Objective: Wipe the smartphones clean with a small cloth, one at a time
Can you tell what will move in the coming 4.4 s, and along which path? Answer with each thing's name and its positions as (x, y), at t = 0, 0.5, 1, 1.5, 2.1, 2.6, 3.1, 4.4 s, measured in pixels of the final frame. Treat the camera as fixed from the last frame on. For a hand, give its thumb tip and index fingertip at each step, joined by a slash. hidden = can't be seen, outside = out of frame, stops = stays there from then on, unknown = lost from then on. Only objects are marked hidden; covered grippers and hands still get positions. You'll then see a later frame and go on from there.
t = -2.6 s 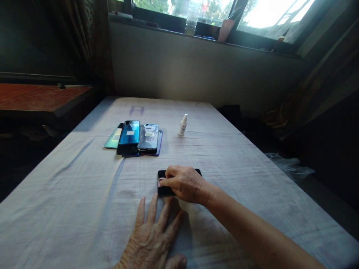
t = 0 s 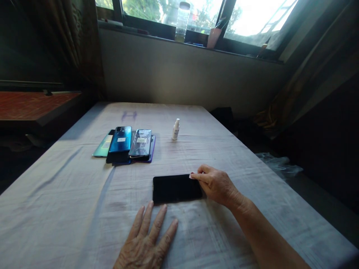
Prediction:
small pale pink cloth: (192, 176) (189, 185) (187, 195) (184, 198) (177, 200) (176, 200) (201, 193) (198, 179)
right hand: (197, 177)/(187, 177) (194, 184)/(186, 187) (192, 195)/(184, 199) (188, 198)/(183, 201) (182, 203)/(176, 204) (181, 201)/(175, 203) (206, 193)/(197, 195) (203, 179)/(194, 179)

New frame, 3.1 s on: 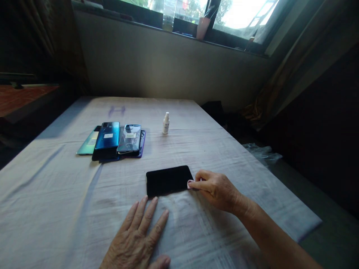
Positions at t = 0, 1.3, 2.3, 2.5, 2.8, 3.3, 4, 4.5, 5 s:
black smartphone: (169, 181) (170, 180) (171, 181) (173, 183) (181, 183) stops
small pale pink cloth: (190, 184) (188, 171) (184, 165) (182, 167) (188, 164) (188, 166) (191, 164) (196, 165) (189, 167)
left hand: (163, 254)/(169, 214) (163, 252)/(170, 213) (146, 197)/(146, 176) (151, 200)/(150, 180) (155, 198)/(160, 179) (157, 203)/(164, 186) (157, 203)/(166, 183) stops
right hand: (195, 184)/(187, 186) (192, 171)/(184, 171) (190, 168)/(181, 166) (190, 168)/(180, 167) (195, 168)/(185, 166) (193, 171)/(184, 167) (196, 168)/(187, 164) (201, 169)/(193, 165) (196, 171)/(187, 167)

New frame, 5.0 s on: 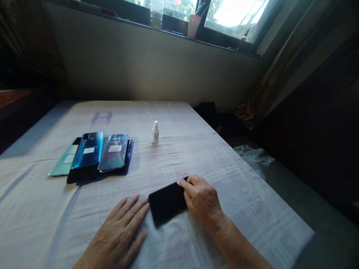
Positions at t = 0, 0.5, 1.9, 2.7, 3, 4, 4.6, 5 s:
small pale pink cloth: (181, 182) (177, 184) (185, 181) (182, 183) (179, 184) (187, 185) (189, 195) (185, 208)
left hand: (146, 232)/(154, 205) (144, 230)/(153, 205) (140, 226)/(146, 204) stops
right hand: (188, 187)/(179, 182) (185, 189)/(176, 184) (192, 187)/(182, 182) (189, 188)/(179, 183) (188, 188)/(177, 184) (195, 190)/(184, 185) (199, 199)/(186, 195) (194, 209)/(182, 207)

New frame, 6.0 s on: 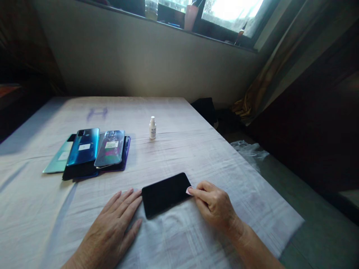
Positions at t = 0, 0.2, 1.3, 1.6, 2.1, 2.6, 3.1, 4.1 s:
small pale pink cloth: (189, 191) (187, 184) (194, 211) (191, 213) (187, 189) (189, 187) (189, 190) (184, 176)
left hand: (140, 220)/(144, 198) (139, 220)/(144, 199) (174, 200)/(174, 199) (172, 196)/(172, 199) (138, 192)/(137, 198) (139, 217)/(139, 191) (143, 214)/(143, 189) (143, 214)/(144, 188)
right hand: (199, 194)/(186, 191) (196, 187)/(184, 184) (178, 194)/(178, 200) (176, 196)/(174, 202) (189, 187)/(184, 192) (195, 191)/(187, 186) (196, 197)/(186, 191) (190, 180)/(181, 176)

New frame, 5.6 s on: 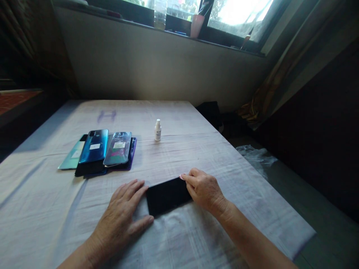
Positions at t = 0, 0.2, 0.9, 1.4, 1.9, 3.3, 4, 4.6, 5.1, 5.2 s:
small pale pink cloth: (182, 177) (178, 183) (171, 189) (166, 186) (149, 189) (149, 195) (175, 206) (177, 203) (190, 194) (192, 193)
left hand: (147, 213)/(148, 188) (147, 214)/(148, 187) (148, 214)/(148, 188) (148, 215)/(147, 189) (144, 213)/(146, 189) (131, 199)/(137, 182) (132, 198)/(137, 182) (132, 198)/(137, 182) (132, 200)/(138, 184) (135, 204)/(141, 187)
right hand: (188, 182)/(179, 179) (184, 187)/(174, 183) (177, 192)/(169, 190) (171, 190)/(163, 187) (154, 193)/(149, 192) (153, 199)/(147, 198) (181, 209)/(171, 207) (183, 208)/(173, 204) (199, 199)/(187, 193) (200, 198)/(190, 192)

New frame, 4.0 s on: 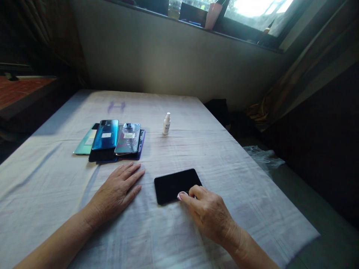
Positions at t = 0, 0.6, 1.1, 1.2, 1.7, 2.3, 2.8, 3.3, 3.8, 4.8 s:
small pale pink cloth: (182, 196) (183, 193) (196, 186) (198, 185) (194, 186) (178, 194) (188, 186) (182, 185) (194, 169) (201, 182)
left hand: (140, 185)/(145, 171) (140, 185)/(145, 172) (141, 187)/(145, 173) (143, 191)/(149, 176) (148, 196)/(155, 179) (148, 196)/(155, 179) (148, 196)/(155, 180) (148, 196)/(155, 180) (156, 204)/(157, 176) (156, 202)/(157, 177)
right hand: (187, 199)/(178, 196) (189, 199)/(179, 194) (204, 192)/(193, 185) (206, 191)/(196, 185) (200, 192)/(190, 186) (185, 197)/(176, 192) (196, 191)/(186, 184) (190, 189)/(180, 183) (201, 172)/(192, 169) (208, 186)/(197, 181)

